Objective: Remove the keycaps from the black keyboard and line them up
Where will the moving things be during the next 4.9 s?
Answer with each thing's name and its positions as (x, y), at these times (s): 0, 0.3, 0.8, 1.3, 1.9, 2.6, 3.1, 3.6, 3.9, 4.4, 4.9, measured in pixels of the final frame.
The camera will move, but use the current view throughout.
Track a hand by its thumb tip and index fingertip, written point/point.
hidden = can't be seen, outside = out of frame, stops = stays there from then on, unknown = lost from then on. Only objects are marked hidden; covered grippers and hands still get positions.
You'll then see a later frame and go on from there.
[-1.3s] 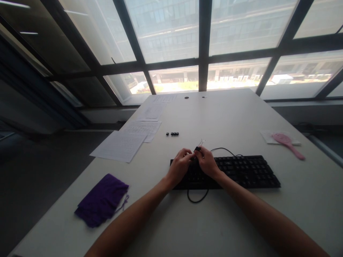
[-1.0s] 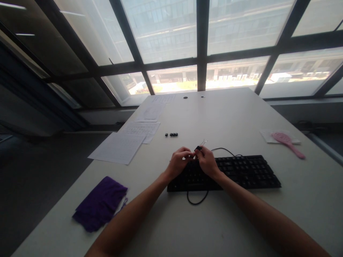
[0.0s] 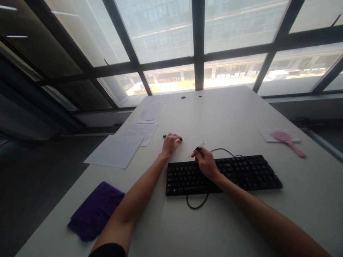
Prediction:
wire keycap puller: (198, 149) (198, 149) (200, 149) (199, 151) (197, 158) (203, 151) (204, 150) (204, 150) (204, 150) (207, 149) (201, 155)
black keycap: hidden hidden hidden hidden hidden (197, 158) (189, 149) (183, 138) stops
left hand: (181, 141)/(183, 140) (177, 138)/(180, 135) (177, 137)/(178, 131) (192, 163)/(198, 160) (196, 164)/(198, 164) (195, 162)/(200, 157) (191, 151)/(191, 148) (184, 139)/(184, 137) (183, 137)/(183, 134) (192, 151)/(198, 149) (200, 164)/(202, 163)
right hand: (195, 151)/(194, 156) (195, 151)/(194, 157) (197, 150)/(196, 155) (197, 154)/(199, 159) (197, 160)/(197, 165) (200, 153)/(200, 157) (202, 152)/(200, 158) (201, 153)/(199, 158) (201, 153)/(200, 158) (205, 152)/(205, 156) (202, 158)/(202, 163)

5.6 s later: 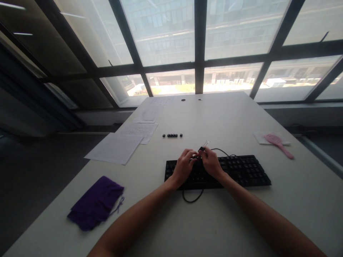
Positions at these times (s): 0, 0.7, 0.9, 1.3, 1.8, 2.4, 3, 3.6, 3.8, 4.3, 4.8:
wire keycap puller: (202, 149) (204, 148) (204, 148) (203, 148) (204, 148) (203, 147) (192, 159) (199, 152) stops
black keyboard: (217, 172) (217, 172) (217, 172) (217, 172) (217, 172) (210, 177) stops
black keycap: (195, 156) (197, 155) (187, 143) (185, 137) stops
black keycap: hidden hidden hidden hidden hidden hidden hidden (192, 160) (193, 159) (191, 156) (188, 138)
left hand: (195, 158)/(198, 155) (196, 156)/(199, 154) (188, 144)/(189, 142) (185, 138)/(186, 137) (182, 135)/(183, 129) (185, 160)/(190, 158) (190, 165)/(193, 166) (192, 163)/(194, 159) (193, 163)/(197, 161) (191, 157)/(193, 156) (189, 139)/(190, 139)
right hand: (200, 151)/(199, 155) (202, 150)/(201, 155) (202, 150)/(200, 155) (201, 150)/(199, 155) (201, 150)/(199, 155) (200, 150)/(199, 155) (193, 161)/(193, 165) (198, 154)/(197, 159) stops

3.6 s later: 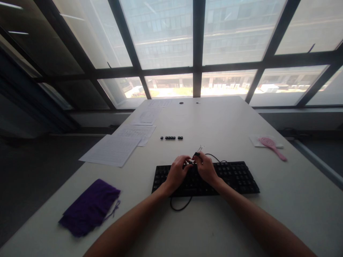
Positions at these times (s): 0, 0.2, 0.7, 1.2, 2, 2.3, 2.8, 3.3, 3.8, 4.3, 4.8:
wire keycap puller: (197, 154) (197, 154) (200, 153) (198, 153) (199, 152) (203, 151) (198, 155) (192, 161) (201, 154) (201, 153) (204, 152)
black keycap: (190, 162) (191, 161) (189, 158) (186, 141) (185, 138) stops
black keycap: hidden hidden hidden hidden hidden hidden hidden hidden (195, 162) (196, 161) (192, 147)
left hand: (190, 165)/(192, 161) (191, 166)/(195, 163) (189, 159)/(191, 158) (187, 142)/(188, 142) (185, 138)/(185, 133) (188, 150)/(192, 148) (189, 164)/(196, 162) (194, 167)/(196, 168) (196, 164)/(198, 160) (195, 164)/(200, 160) (192, 148)/(193, 147)
right hand: (195, 156)/(194, 161) (196, 156)/(196, 161) (198, 155)/(196, 160) (196, 155)/(195, 160) (197, 154)/(196, 159) (201, 153)/(199, 158) (197, 157)/(198, 162) (195, 163)/(195, 167) (199, 155)/(198, 160) (200, 155)/(200, 160) (202, 152)/(200, 158)

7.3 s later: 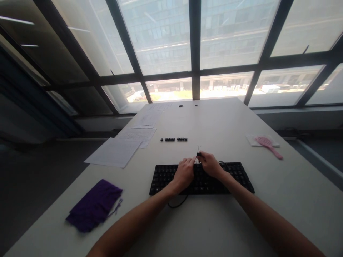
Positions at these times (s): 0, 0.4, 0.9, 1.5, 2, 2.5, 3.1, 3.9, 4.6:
wire keycap puller: (199, 154) (201, 157) (206, 154) (205, 154) (206, 152) (205, 153) (204, 153) (205, 153) (211, 151)
black keycap: hidden hidden (197, 160) (199, 160) (195, 149) (192, 140) stops
left hand: (191, 166)/(198, 160) (196, 165)/(200, 165) (198, 163)/(200, 158) (197, 163)/(202, 161) (196, 151)/(197, 150) (192, 140)/(193, 139) (191, 139)/(191, 138) stops
right hand: (198, 157)/(198, 161) (200, 158)/(200, 163) (203, 155)/(201, 159) (203, 156)/(202, 160) (204, 154)/(202, 159) (203, 155)/(201, 160) (203, 155)/(201, 160) (203, 155)/(201, 160) (207, 151)/(205, 157)

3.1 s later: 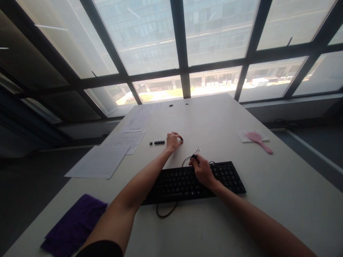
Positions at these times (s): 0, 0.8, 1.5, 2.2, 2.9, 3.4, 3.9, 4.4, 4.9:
black keycap: hidden hidden hidden hidden hidden (188, 164) (189, 161) (187, 142) (184, 139)
left hand: (182, 141)/(182, 139) (181, 141)/(181, 137) (182, 142)/(181, 139) (185, 163)/(193, 164) (193, 169)/(194, 168) (191, 167)/(193, 160) (190, 161)/(192, 159) (187, 143)/(188, 141) (183, 141)/(182, 136)

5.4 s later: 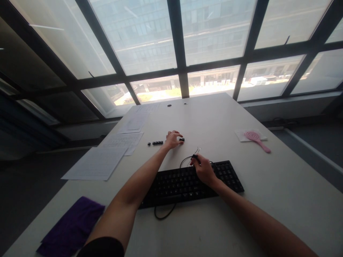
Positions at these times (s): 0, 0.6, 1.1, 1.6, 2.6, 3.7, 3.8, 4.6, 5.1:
wire keycap puller: (195, 156) (194, 156) (201, 152) (193, 160) (200, 155) stops
black keycap: hidden hidden hidden hidden (195, 163) (187, 141) stops
left hand: (183, 142)/(182, 138) (181, 142)/(180, 140) (181, 142)/(180, 136) (189, 170)/(194, 168) (193, 166)/(197, 164) (188, 144)/(188, 142) (187, 143)/(187, 141) (186, 142)/(186, 139) (185, 142)/(185, 137)
right hand: (193, 159)/(192, 164) (193, 159)/(192, 164) (198, 153)/(197, 159) (193, 162)/(194, 168) (197, 158)/(197, 162) stops

